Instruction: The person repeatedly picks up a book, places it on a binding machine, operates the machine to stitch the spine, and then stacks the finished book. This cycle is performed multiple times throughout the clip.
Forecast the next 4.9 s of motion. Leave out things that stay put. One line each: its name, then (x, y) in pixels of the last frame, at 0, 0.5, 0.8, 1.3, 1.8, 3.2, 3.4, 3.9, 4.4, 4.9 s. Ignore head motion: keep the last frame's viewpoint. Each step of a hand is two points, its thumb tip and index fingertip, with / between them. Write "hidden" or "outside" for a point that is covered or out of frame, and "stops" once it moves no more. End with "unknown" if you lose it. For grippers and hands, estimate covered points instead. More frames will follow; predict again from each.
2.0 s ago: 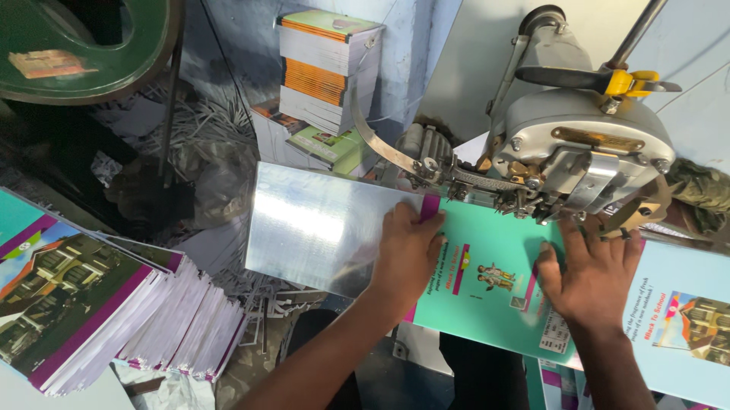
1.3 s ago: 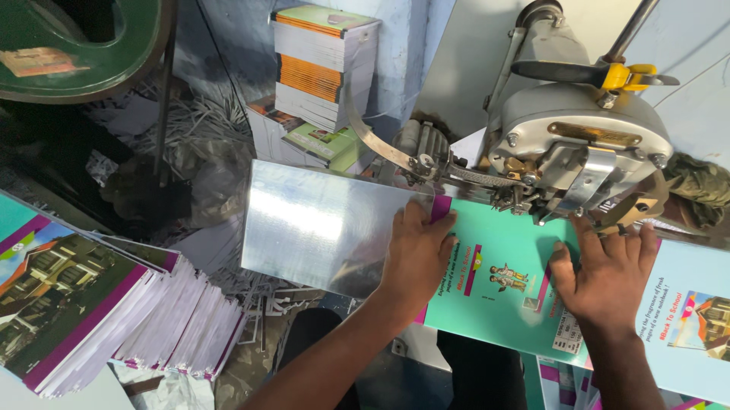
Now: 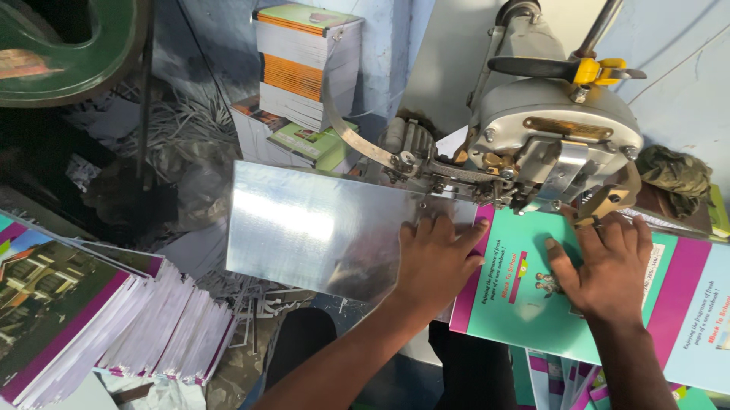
teal and blue double-cover notebook: (675, 298) (691, 295) (681, 322) (718, 326) outside outside outside outside outside outside
left hand: (483, 263)/(484, 225) (486, 264)/(487, 224) (487, 262)/(489, 223) (513, 263)/(517, 227) (521, 261)/(536, 225) (630, 352)/(651, 330) (634, 356)/(656, 331) (632, 359)/(662, 328) (574, 314)/(579, 285) (435, 252)/(431, 221)
right hand: (549, 248)/(568, 209) (557, 248)/(578, 224) (603, 276)/(611, 213) (701, 289)/(707, 239) (713, 309)/(724, 274) outside outside outside (680, 348)/(701, 321) (525, 278)/(535, 248)

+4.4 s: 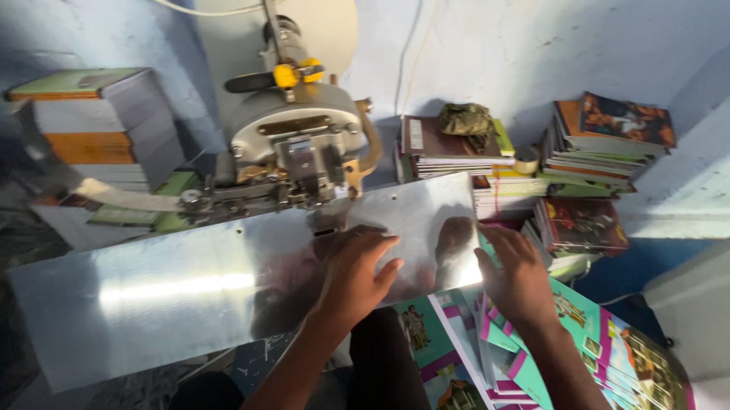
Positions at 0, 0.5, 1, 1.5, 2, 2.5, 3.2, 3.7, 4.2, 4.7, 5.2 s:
left hand: (399, 263)/(395, 239) (276, 263)/(261, 237) (188, 281)/(161, 255) (118, 326)/(83, 298) outside outside outside outside outside outside outside
right hand: (478, 253)/(482, 228) (354, 252)/(349, 225) (265, 257)/(256, 235) (155, 272)/(128, 247) (124, 279)/(106, 246) (125, 280)/(112, 246) (69, 382)/(63, 356) outside outside outside outside/(50, 405)

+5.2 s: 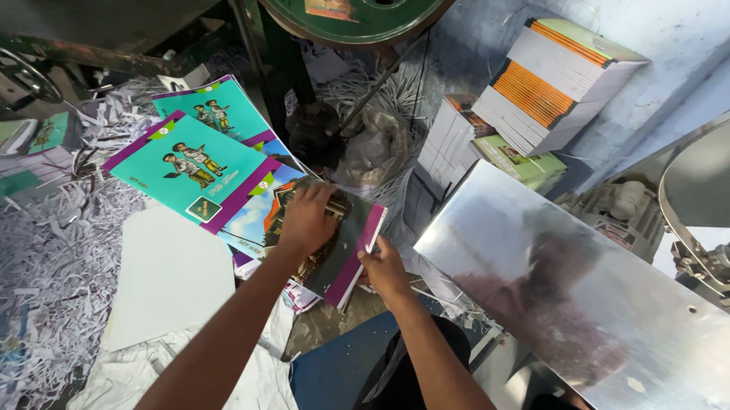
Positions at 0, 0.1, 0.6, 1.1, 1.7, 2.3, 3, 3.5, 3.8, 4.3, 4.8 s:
teal and blue double-cover notebook: (241, 196) (241, 195) (244, 198) (246, 200) (286, 220) (320, 239) (338, 241) (362, 228) (377, 230) (396, 213) (398, 202)
left hand: (329, 217)/(333, 188) (329, 214)/(339, 177) (327, 213)/(340, 191) (320, 209)/(321, 192) (354, 221)/(365, 201) (282, 177)/(294, 156) (293, 144)/(272, 139) (260, 162)/(242, 159) (242, 163)/(241, 166) (234, 132)/(236, 114) (253, 83)/(252, 65)
right hand: (360, 254)/(363, 237) (360, 253)/(363, 238) (360, 254)/(362, 244) (334, 280)/(334, 279) (385, 313)/(372, 315) (444, 343)/(431, 335) (465, 342)/(454, 335) (483, 341)/(468, 332) (498, 342)/(487, 342) (599, 356)/(538, 334) (621, 349)/(606, 327)

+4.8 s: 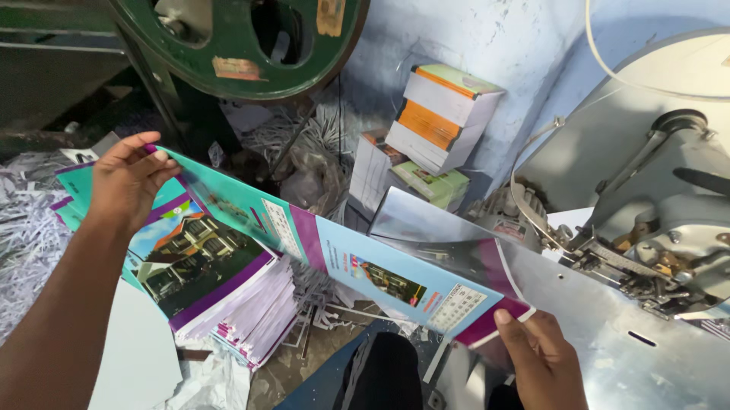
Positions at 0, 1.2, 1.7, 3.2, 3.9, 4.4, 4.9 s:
teal and blue double-cover notebook: (308, 239) (321, 195) (361, 229) (458, 281) (468, 281) (473, 284) (481, 288)
left hand: (161, 155)/(157, 139) (203, 90)/(201, 75) (270, 133)/(273, 124) (354, 181)/(357, 171) (362, 181)/(365, 172) (365, 181)/(366, 172) (374, 186)/(376, 173)
right hand: (508, 323)/(498, 308) (479, 293)/(469, 288) (519, 280)/(506, 274) (642, 335)/(691, 327) (659, 340)/(680, 308) (666, 342)/(687, 310) (681, 348)/(701, 325)

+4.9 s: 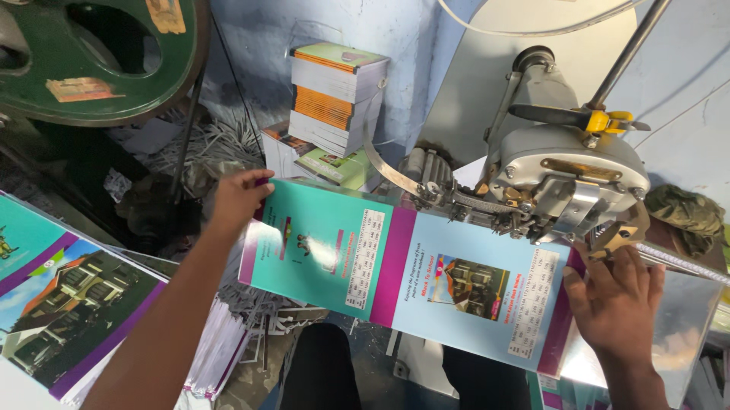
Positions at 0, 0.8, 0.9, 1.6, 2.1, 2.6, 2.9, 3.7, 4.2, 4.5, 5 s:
teal and blue double-cover notebook: (392, 268) (427, 274) (427, 274) (466, 284) (474, 289) (484, 291) (509, 300) (548, 310) (553, 309) (578, 318) (615, 319)
left hand: (272, 189)/(272, 174) (299, 196)/(295, 177) (300, 195)/(296, 176) (333, 202)/(329, 185) (339, 206)/(336, 190) (345, 211)/(334, 195) (365, 226)/(360, 207) (395, 245)/(396, 220) (398, 243)/(400, 218) (417, 250)/(422, 224) (442, 258)/(450, 235)
right hand: (569, 278)/(582, 252) (614, 283)/(627, 256) (614, 283)/(630, 259) (547, 265)/(560, 233) (555, 265)/(572, 240) (550, 259)/(579, 237) (523, 258)/(552, 239) (561, 268)/(594, 268) (565, 268)/(599, 263) (545, 267)/(573, 241) (536, 268)/(560, 239)

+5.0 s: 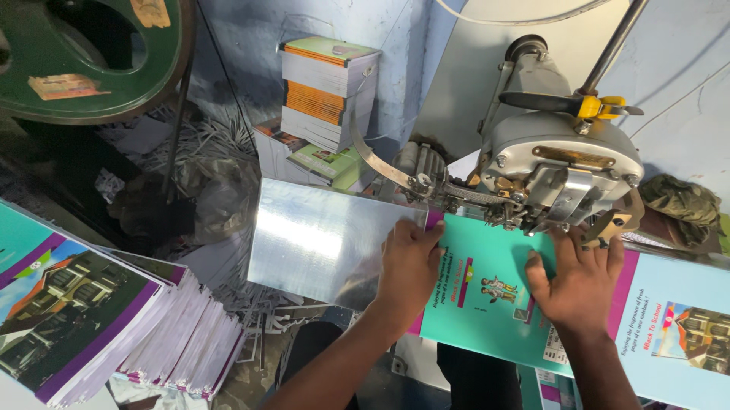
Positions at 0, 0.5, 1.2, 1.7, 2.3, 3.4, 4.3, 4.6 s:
teal and blue double-cover notebook: (610, 307) (624, 309) (649, 319) (674, 322) (685, 323) (725, 353) outside outside
left hand: (437, 249)/(444, 225) (447, 259)/(453, 231) (467, 262)/(474, 235) (488, 275)/(491, 242) (492, 280)/(496, 246) (524, 290)/(537, 260) (644, 371)/(639, 370) (646, 377)/(637, 369)
right hand: (531, 257)/(555, 228) (543, 259)/(567, 233) (528, 257)/(544, 228) (544, 255)/(556, 224) (552, 259)/(565, 227) (688, 316)/(686, 254) outside outside

